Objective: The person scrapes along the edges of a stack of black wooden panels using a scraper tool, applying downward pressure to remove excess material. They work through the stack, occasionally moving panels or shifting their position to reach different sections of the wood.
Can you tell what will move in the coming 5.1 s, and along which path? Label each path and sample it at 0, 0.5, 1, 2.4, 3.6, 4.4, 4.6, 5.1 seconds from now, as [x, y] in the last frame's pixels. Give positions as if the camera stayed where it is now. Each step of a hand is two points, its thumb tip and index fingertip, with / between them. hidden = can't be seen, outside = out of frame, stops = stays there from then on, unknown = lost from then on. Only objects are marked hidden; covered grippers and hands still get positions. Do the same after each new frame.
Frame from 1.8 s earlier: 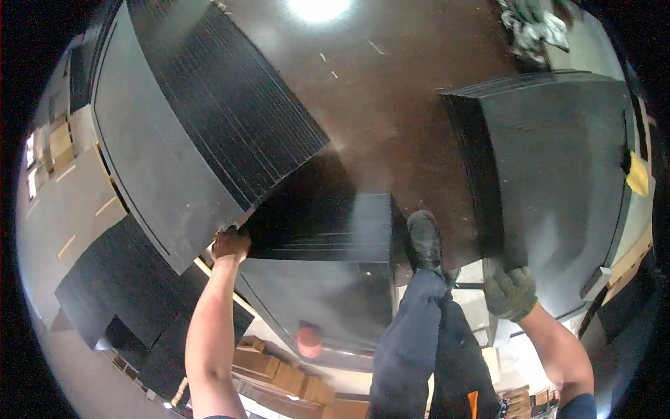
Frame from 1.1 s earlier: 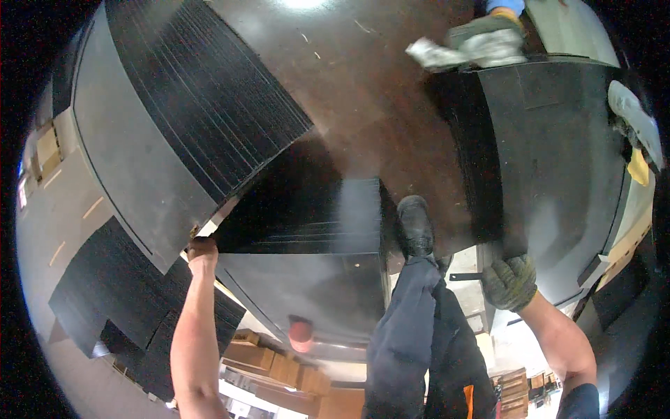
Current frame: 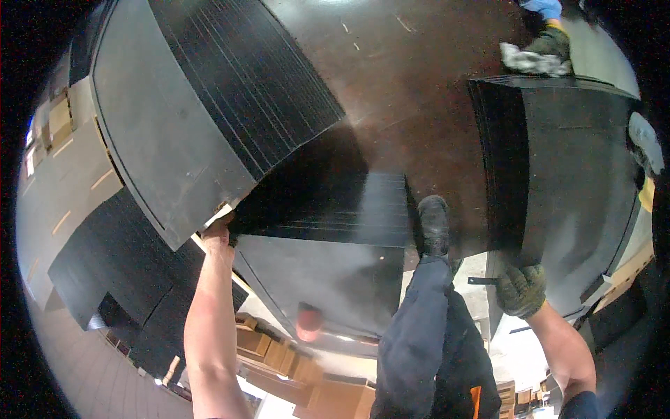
red rubber mallet: [310, 326] [310, 326] [311, 323] [337, 338] [559, 302] [549, 284] [554, 278] [561, 297]
flat dark metal scraper blade: [484, 281] [479, 275] [482, 254] [497, 380] [518, 353] [545, 341] [540, 336] hidden
left hand: [221, 208]/[223, 205] [202, 203]/[213, 199] [355, 324]/[344, 331] [360, 345]/[357, 342] [522, 301]/[510, 300] [525, 305]/[523, 302] [530, 305]/[526, 299] [465, 306]/[475, 304]
right hand: [504, 283]/[503, 279] [498, 283]/[499, 277] [495, 272]/[498, 258] [488, 388]/[491, 386] [512, 363]/[514, 360] [545, 346]/[550, 341] [543, 341]/[546, 335] [538, 316]/[538, 316]

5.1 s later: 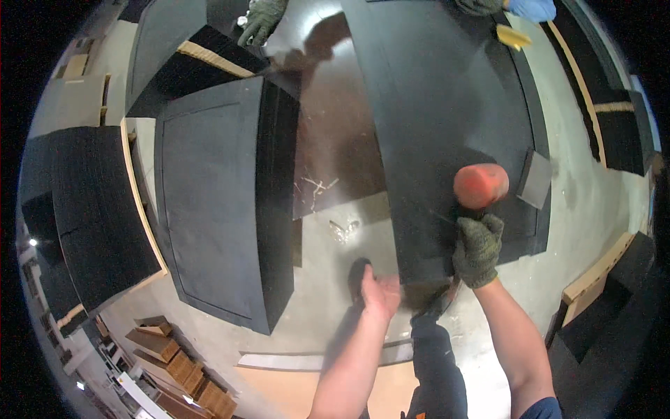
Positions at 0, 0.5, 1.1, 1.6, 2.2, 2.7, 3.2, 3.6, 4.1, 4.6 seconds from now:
red rubber mallet: [481, 189] [467, 187] [462, 191] [462, 197] [465, 206] [467, 209] [471, 219] [474, 226] [473, 222] [472, 229]
flat dark metal scraper blade: hidden hidden hidden hidden [427, 241] [427, 245] [430, 260] stops
left hand: [369, 266]/[383, 266] [400, 259]/[410, 257] [338, 236]/[333, 240] [217, 51]/[205, 18] [215, 47]/[214, 39] [230, 56]/[242, 44] [236, 59]/[241, 53] [235, 65]/[246, 57] [239, 65]/[243, 61] [233, 64]/[239, 57]
right hand: [463, 236]/[457, 221] [453, 238]/[446, 223] [444, 237]/[442, 226] [442, 223]/[446, 208] [449, 234]/[452, 216] [449, 238]/[455, 224] [449, 255]/[450, 240] [455, 256]/[455, 242] stops

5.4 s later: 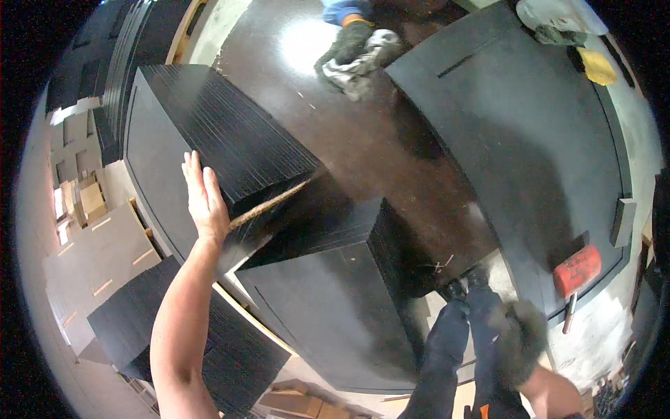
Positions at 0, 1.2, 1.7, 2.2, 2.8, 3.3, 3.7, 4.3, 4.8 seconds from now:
flat dark metal scraper blade: hidden [328, 170] [327, 167] [324, 162] [312, 159] [329, 158] [314, 165] [326, 163] [316, 166]
left hand: [208, 173]/[194, 154] [207, 196]/[191, 167] [205, 195]/[190, 166] unknown
right hand: [486, 330]/[491, 318] [332, 184]/[335, 183] [329, 178]/[333, 175] [326, 175]/[330, 171] [308, 175]/[309, 171] [333, 173]/[332, 166] [314, 183]/[314, 179] [334, 179]/[336, 177] [326, 178]/[324, 170]

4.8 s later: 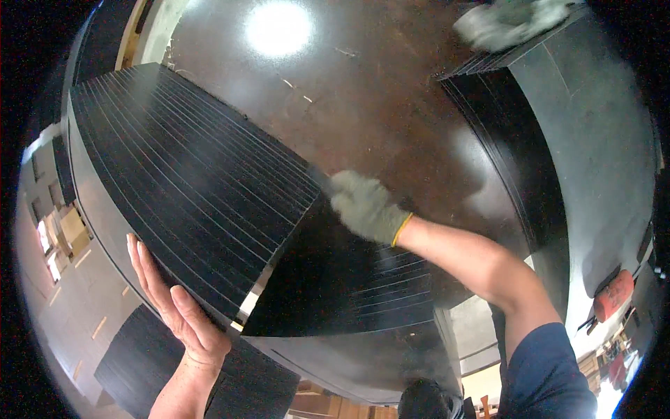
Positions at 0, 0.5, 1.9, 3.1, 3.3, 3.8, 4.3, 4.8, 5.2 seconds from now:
flat dark metal scraper blade: [321, 181] [329, 169] [327, 166] [286, 195] [275, 204] [259, 220] [243, 238] [281, 201] [260, 227]
right hand: [338, 197]/[333, 185] [340, 189]/[343, 177] [341, 190]/[339, 179] [282, 302]/[253, 276] [288, 266]/[273, 242] [280, 293]/[267, 273] [284, 286]/[262, 264] [289, 275]/[283, 260] [290, 289]/[277, 269]

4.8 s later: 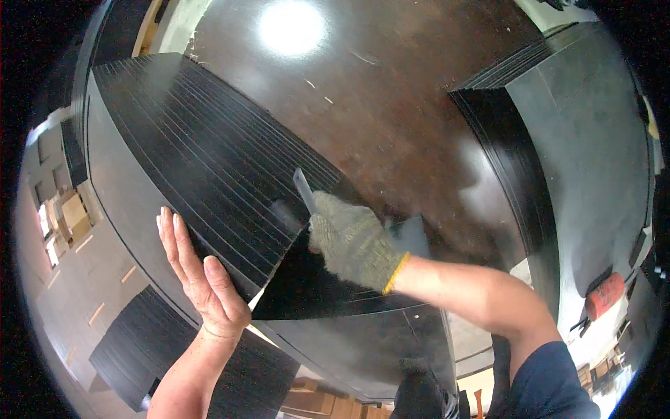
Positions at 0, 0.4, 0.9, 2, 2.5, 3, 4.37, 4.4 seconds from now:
flat dark metal scraper blade: [305, 190] [283, 212] hidden [345, 177] [342, 166] [329, 189] [387, 135] [378, 146]
right hand: [307, 257]/[302, 243] [307, 270]/[296, 252] [302, 321]/[273, 306] [353, 190]/[354, 190] [349, 181]/[351, 180] [344, 212]/[337, 196] [383, 155]/[381, 146] [379, 162]/[377, 153]

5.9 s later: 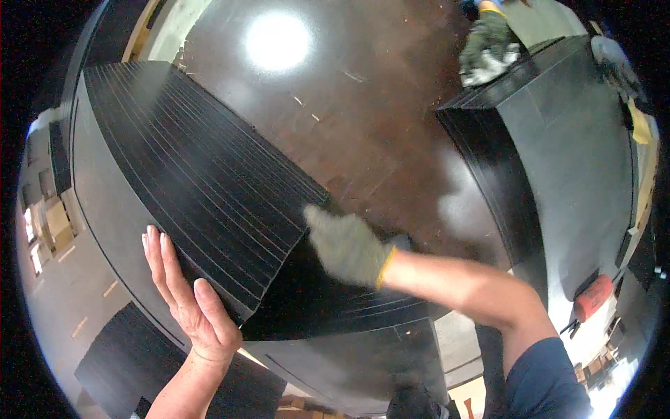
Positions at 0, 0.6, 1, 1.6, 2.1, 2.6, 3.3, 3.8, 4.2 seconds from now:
flat dark metal scraper blade: hidden [333, 183] [270, 113] [334, 200] [332, 189] [324, 193] [307, 201] [277, 237] [247, 275]
right hand: [317, 244]/[310, 232] [337, 213]/[333, 197] [291, 130]/[294, 121] [342, 211]/[345, 212] [338, 204]/[336, 190] [324, 246]/[317, 235] [308, 248]/[300, 224] [293, 308]/[278, 284] [295, 302]/[278, 293]

